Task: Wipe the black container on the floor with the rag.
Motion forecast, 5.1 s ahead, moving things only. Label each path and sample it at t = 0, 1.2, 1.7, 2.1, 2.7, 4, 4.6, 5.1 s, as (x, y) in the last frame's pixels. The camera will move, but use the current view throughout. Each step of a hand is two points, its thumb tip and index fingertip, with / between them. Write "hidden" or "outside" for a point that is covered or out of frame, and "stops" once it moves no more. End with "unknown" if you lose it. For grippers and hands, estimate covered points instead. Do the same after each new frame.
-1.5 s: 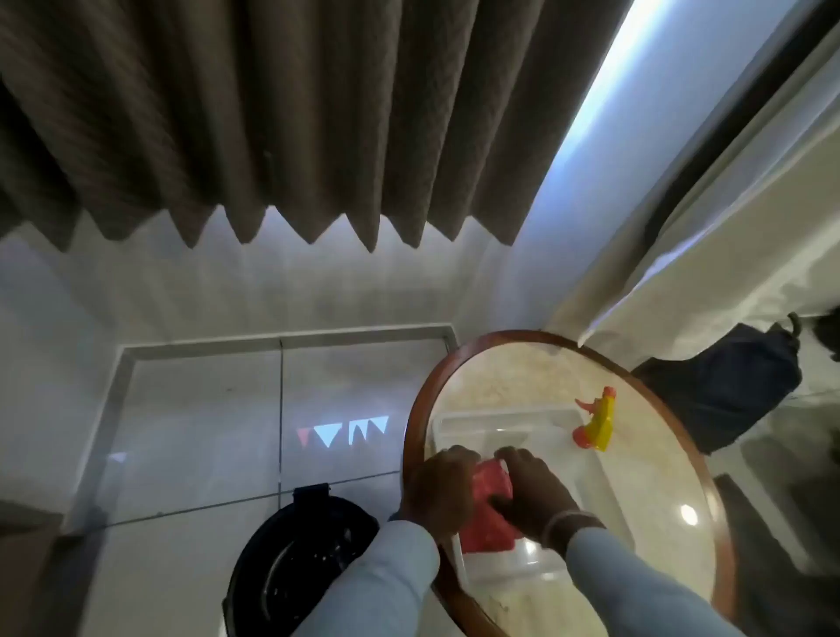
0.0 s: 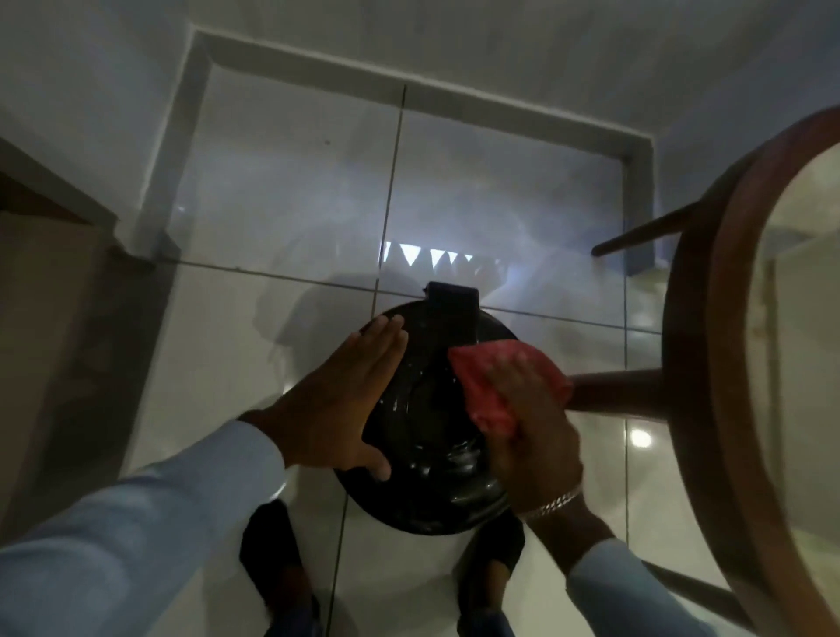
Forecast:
red rag: (505, 381) (503, 435) (465, 434) (449, 453) (421, 406) (405, 463) (426, 440) (445, 464)
left hand: (401, 471)/(402, 329) (394, 469)/(412, 336) (391, 469)/(410, 336) (441, 476)/(446, 361) (450, 426)/(432, 371) (441, 456)/(379, 438) (456, 448)/(417, 402) (443, 467)/(425, 422)
right hand: (487, 405)/(485, 362) (464, 438)/(518, 399) (406, 437)/(451, 398) (504, 374)/(509, 332) (489, 369)/(491, 332) stops

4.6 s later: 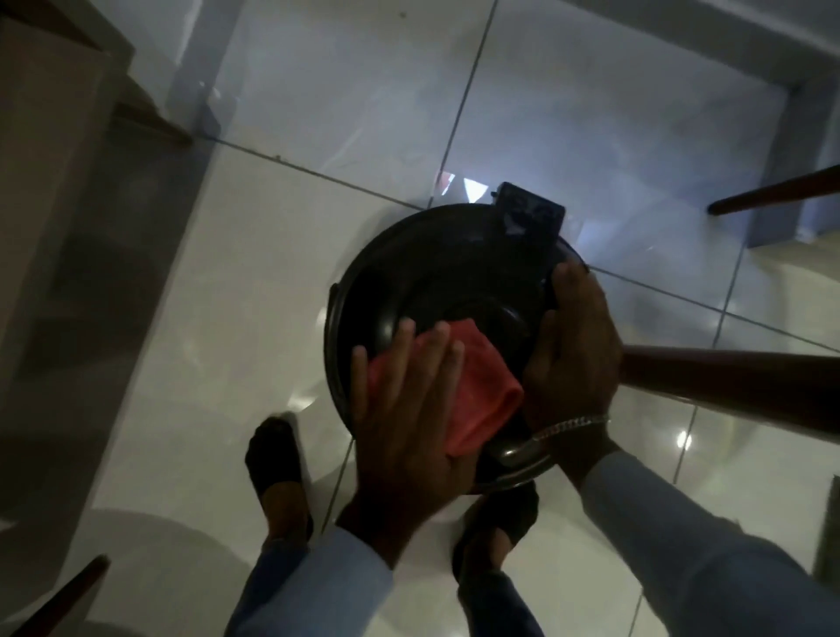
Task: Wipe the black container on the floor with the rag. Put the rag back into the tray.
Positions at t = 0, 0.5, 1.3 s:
red rag: (450, 387) (469, 422) hidden
left hand: (487, 405)/(449, 339) (466, 425)/(454, 365) unknown

